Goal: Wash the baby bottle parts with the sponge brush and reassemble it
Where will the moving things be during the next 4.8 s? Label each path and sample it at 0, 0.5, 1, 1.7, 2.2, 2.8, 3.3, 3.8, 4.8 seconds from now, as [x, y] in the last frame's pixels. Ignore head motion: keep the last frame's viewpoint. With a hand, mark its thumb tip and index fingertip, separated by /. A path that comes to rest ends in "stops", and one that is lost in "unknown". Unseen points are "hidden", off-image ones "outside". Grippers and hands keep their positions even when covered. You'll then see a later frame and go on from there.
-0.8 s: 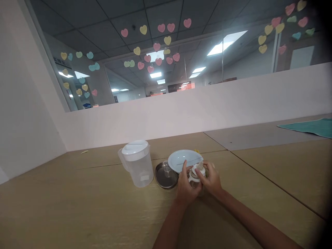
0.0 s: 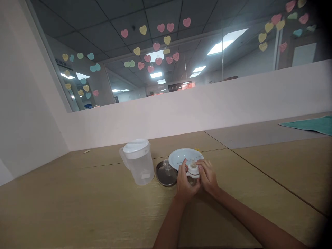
clear bottle cap: [167, 166] [167, 166] [167, 166] [167, 166] [167, 166] [167, 166] [165, 164] [164, 166] [192, 164]
left hand: [198, 179]/[186, 160] [198, 179]/[184, 161] [198, 179]/[185, 160] [199, 178]/[185, 159] [198, 180]/[184, 159] [194, 181]/[187, 162] [165, 179]/[164, 160] [168, 175]/[167, 166] [193, 176]/[184, 160]
right hand: [200, 167]/[194, 165] [197, 168]/[195, 166] [198, 168]/[192, 161] [199, 171]/[197, 163] [193, 171]/[190, 165] [191, 171]/[194, 162] [190, 171]/[192, 164] [190, 171]/[192, 163] [194, 166]/[198, 155]

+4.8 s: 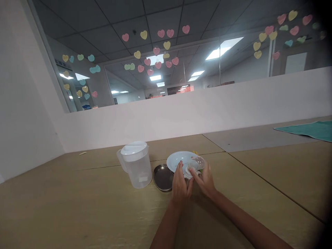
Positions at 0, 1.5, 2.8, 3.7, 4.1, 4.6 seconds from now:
clear bottle cap: [190, 167] [190, 169] [192, 168] [196, 161] [177, 166] [177, 166]
left hand: [191, 179]/[182, 163] [190, 177]/[187, 166] [195, 181]/[188, 168] [196, 183]/[187, 167] [196, 183]/[187, 167] [193, 183]/[187, 167]
right hand: [192, 169]/[196, 158] [190, 172]/[189, 169] [190, 171]/[192, 173] [199, 164]/[198, 154] [194, 164]/[191, 157] [188, 174]/[188, 167]

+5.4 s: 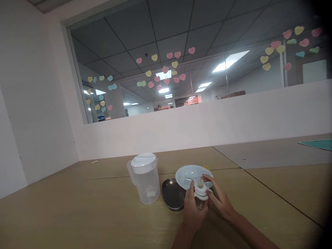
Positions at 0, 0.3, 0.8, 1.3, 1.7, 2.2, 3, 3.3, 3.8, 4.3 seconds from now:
right hand: [207, 189]/[203, 177] [200, 194]/[197, 182] stops

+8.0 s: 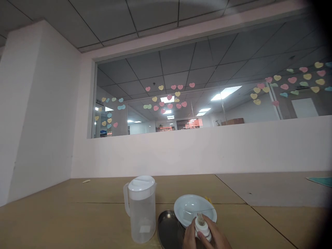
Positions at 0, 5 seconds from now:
baby bottle with white handles: [202, 237] [203, 243]

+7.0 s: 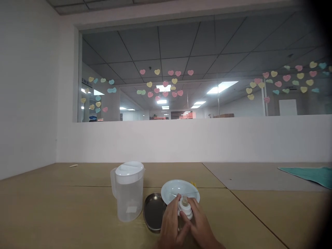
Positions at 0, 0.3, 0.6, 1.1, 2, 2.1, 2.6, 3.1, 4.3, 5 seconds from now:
left hand: [187, 222]/[180, 196] [173, 210]/[170, 196] [179, 214]/[180, 208] [181, 217]/[179, 208] [182, 221]/[178, 205] [182, 222]/[179, 205] [182, 221]/[178, 205] [183, 223]/[179, 205] [179, 215]/[176, 202] [178, 216]/[176, 202]

